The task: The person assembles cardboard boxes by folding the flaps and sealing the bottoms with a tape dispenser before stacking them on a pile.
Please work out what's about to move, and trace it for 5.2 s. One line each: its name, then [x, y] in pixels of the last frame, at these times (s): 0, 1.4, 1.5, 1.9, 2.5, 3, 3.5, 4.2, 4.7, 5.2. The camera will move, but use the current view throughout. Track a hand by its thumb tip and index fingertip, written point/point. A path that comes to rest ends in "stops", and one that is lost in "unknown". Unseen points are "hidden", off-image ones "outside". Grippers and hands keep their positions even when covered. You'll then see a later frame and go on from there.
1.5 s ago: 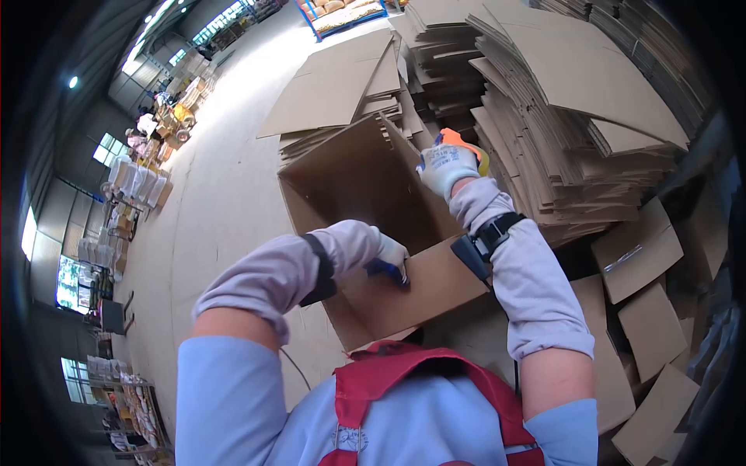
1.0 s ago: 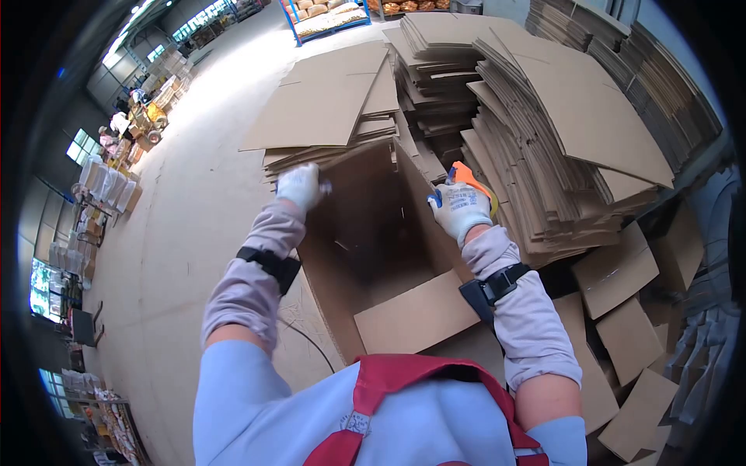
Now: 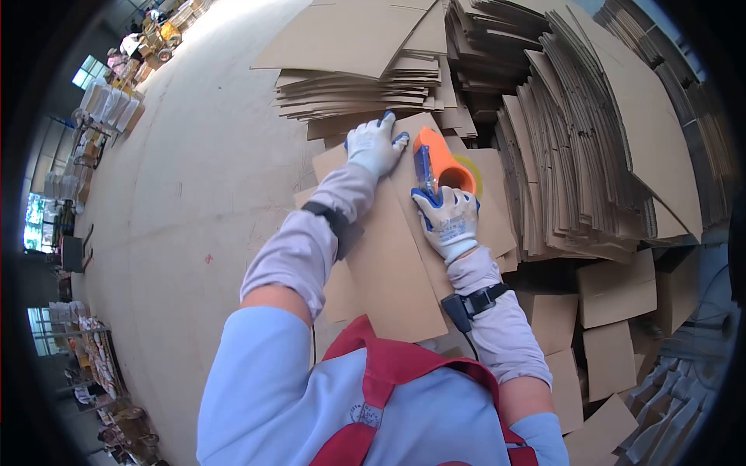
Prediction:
orange and blue tape dispenser: [441, 169] [389, 213] [388, 211] [383, 191] [392, 201] [467, 375] [472, 365] [449, 387] [439, 396] [583, 451]
brown cardboard box: [396, 239] [379, 213] [379, 213] [379, 213] [411, 228] [433, 272] [434, 289] [414, 250] [522, 332] outside
left hand: [402, 139]/[387, 117] [367, 171]/[362, 190] [368, 177]/[363, 189] [348, 127]/[346, 124] [397, 133]/[381, 121] [404, 143]/[386, 124] [469, 343]/[489, 308] [334, 155]/[332, 152] [553, 299]/[579, 257] unknown
right hand: [426, 210]/[415, 196] [411, 266]/[398, 252] [410, 263]/[398, 249] [401, 222]/[393, 212] [410, 233]/[396, 219] [476, 411]/[472, 400] [477, 385]/[471, 377] [456, 327]/[455, 326] [449, 396]/[452, 394] [578, 464]/[587, 454]

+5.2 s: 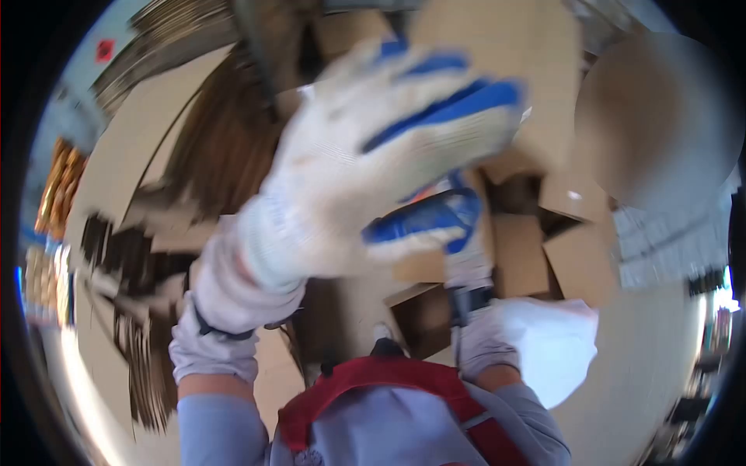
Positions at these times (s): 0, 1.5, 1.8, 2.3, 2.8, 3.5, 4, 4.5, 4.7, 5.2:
orange and blue tape dispenser: [431, 196] [293, 337] [276, 371] [181, 343] [182, 351] [140, 317] [139, 327] [138, 336] [139, 336] [169, 376]
brown cardboard box: [495, 76] [400, 56] stops
brown cardboard box: [275, 373] [226, 383] [220, 387] [182, 389] [183, 402] [179, 396] [185, 406] [184, 404] [187, 399] [198, 403]
left hand: [435, 213]/[465, 125] [313, 422]/[313, 413] [264, 452]/[231, 436] [183, 399]/[150, 383] [203, 415]/[180, 397] [256, 416]/[252, 412] [249, 410]/[245, 401] [162, 392]/[154, 387] [159, 407]/[153, 408] [145, 432]/[138, 431]
right hand: [452, 202]/[445, 183] [260, 335]/[261, 332] [242, 363]/[243, 358] [205, 379]/[198, 358] [195, 373]/[199, 356] [149, 342]/[150, 329] [147, 356]/[148, 345] [148, 364]/[151, 351] [147, 361]/[151, 351] [196, 396]/[184, 394]

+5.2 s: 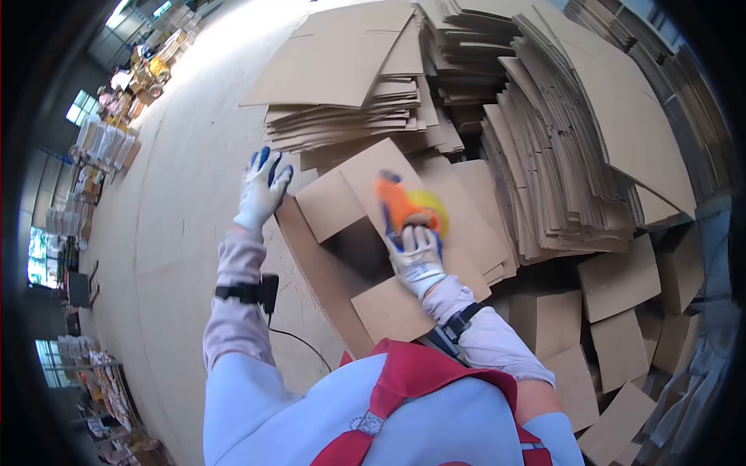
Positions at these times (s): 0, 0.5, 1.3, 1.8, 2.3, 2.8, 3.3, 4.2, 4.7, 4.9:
orange and blue tape dispenser: [407, 207] [412, 190] [371, 233] [360, 217] [364, 222] [477, 388] [452, 363] [472, 390] [533, 430] [607, 421]
brown cardboard box: [379, 250] [390, 257] [378, 247] [378, 247] [385, 241] [423, 282] [412, 275] [475, 309] [626, 416] [675, 402]
left hand: [297, 167]/[289, 150] [369, 175]/[354, 151] [355, 205]/[348, 224] [329, 162]/[327, 162] [344, 169]/[334, 162] [384, 176]/[367, 156] [459, 335]/[481, 305] [407, 265]/[422, 237] unknown
right hand: [394, 252]/[389, 233] [415, 229]/[406, 216] [388, 277]/[380, 264] [373, 246]/[368, 237] [376, 249]/[369, 237] [486, 414]/[482, 404] [451, 348]/[446, 344] [485, 379]/[485, 374] [533, 444]/[541, 438] [603, 435]/[610, 422]

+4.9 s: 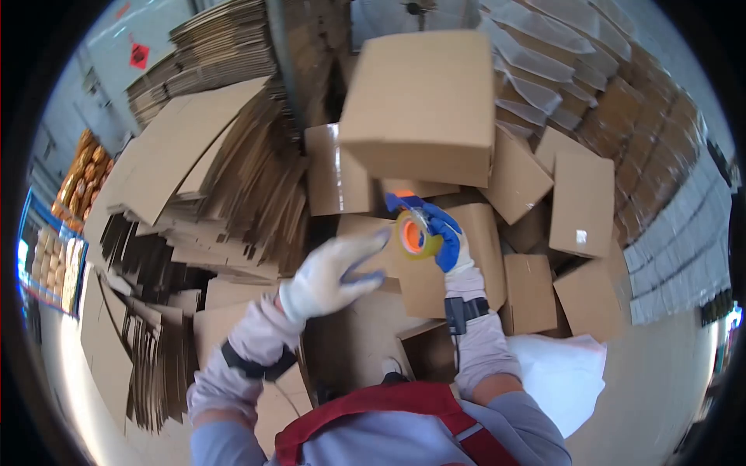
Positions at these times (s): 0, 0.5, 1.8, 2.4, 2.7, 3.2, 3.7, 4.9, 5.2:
orange and blue tape dispenser: [414, 224] [325, 379] hidden [189, 377] [189, 363] [164, 306] [165, 304] [174, 344] [178, 342]
brown cardboard box: [420, 105] [394, 120] [394, 120] [394, 120] [394, 120] [394, 120] hidden hidden hidden
brown cardboard box: [251, 367] [251, 367] [248, 374] [238, 384] [229, 381] [222, 381] [221, 381] [213, 390] [216, 392]
left hand: [366, 283]/[369, 243] [281, 452]/outside [289, 462]/[259, 450] [189, 404]/[172, 383] [200, 416]/[192, 403] [269, 400]/[268, 391] [254, 392]/[253, 394] [156, 396]/[151, 386] [150, 367]/[141, 363]
right hand: [432, 228]/[421, 217] [322, 365]/[323, 367] [226, 369]/[230, 363] [199, 405]/[205, 389] [195, 378]/[201, 364] [167, 334]/[168, 324] [168, 333]/[170, 325] [185, 373]/[183, 364] [193, 368]/[184, 365]

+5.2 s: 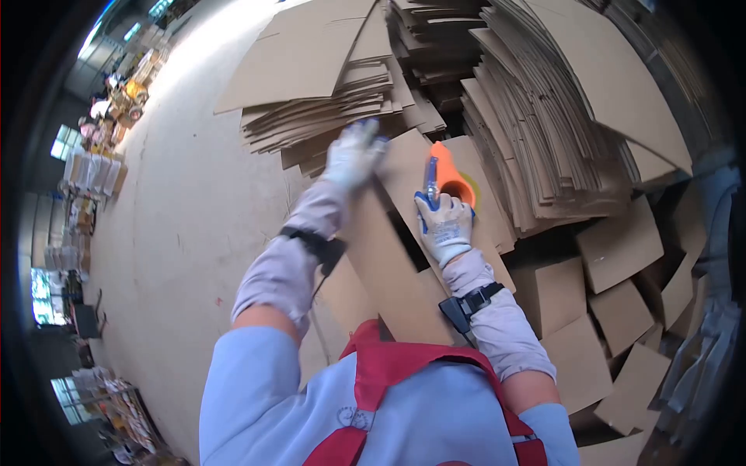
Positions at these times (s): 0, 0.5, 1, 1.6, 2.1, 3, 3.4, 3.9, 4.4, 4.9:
orange and blue tape dispenser: [448, 181] [388, 213] [391, 214] [389, 202] [436, 297] [462, 365] [498, 383] [539, 401] [573, 415] [478, 348]
brown cardboard box: [399, 245] [406, 233] [388, 219] [412, 235] [422, 252] [439, 277] [435, 252] [578, 398] [662, 439] [646, 370]
left hand: [377, 144]/[367, 122] [381, 151]/[375, 139] [377, 188]/[370, 207] [363, 170]/[358, 171] [405, 158]/[388, 142] [401, 234]/[401, 204] [342, 200]/[345, 187] [629, 425]/[646, 404] [524, 297]/[519, 295] [336, 306]/[323, 318]
right hand: [425, 215]/[420, 199] [404, 251]/[397, 236] [405, 261]/[398, 244] [403, 231]/[397, 219] [459, 343]/[452, 329] [454, 359]/[449, 354] [483, 335]/[481, 333] [500, 457]/[507, 454] [576, 420]/[581, 410] [490, 347]/[485, 343]

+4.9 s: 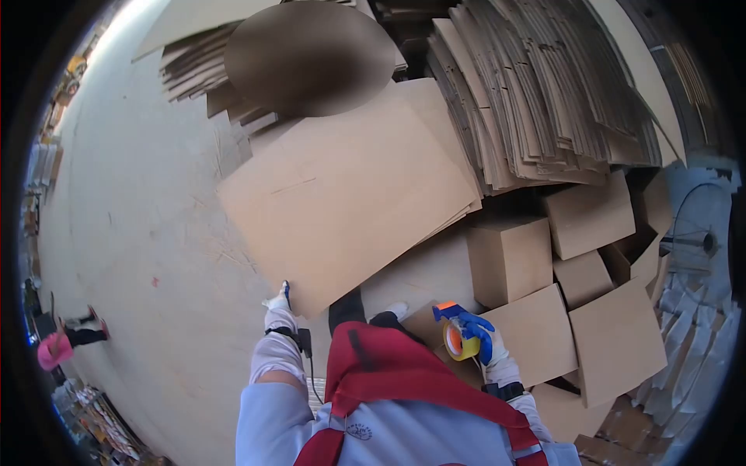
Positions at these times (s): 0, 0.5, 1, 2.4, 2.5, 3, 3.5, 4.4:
orange and blue tape dispenser: [457, 331] [429, 313] [437, 339] [530, 140] [547, 105] [533, 116] [532, 102] [377, 154]
brown cardboard box: [344, 198] [354, 219] [375, 263] [385, 178] [394, 207] [356, 198] [357, 192] [377, 192]
left hand: [278, 281]/[266, 295] [324, 337]/[324, 333] [381, 414]/[382, 410] [372, 370]/[385, 347] [418, 443]/[420, 405] [437, 302]/[416, 293] [367, 161]/[343, 124] [333, 63]/[323, 70]
right hand: [472, 329]/[464, 324] [431, 294]/[419, 297] [441, 306]/[434, 293] [503, 164]/[508, 150] [516, 132]/[517, 124] [496, 117]/[491, 113] [480, 112]/[488, 117] [412, 213]/[393, 194]

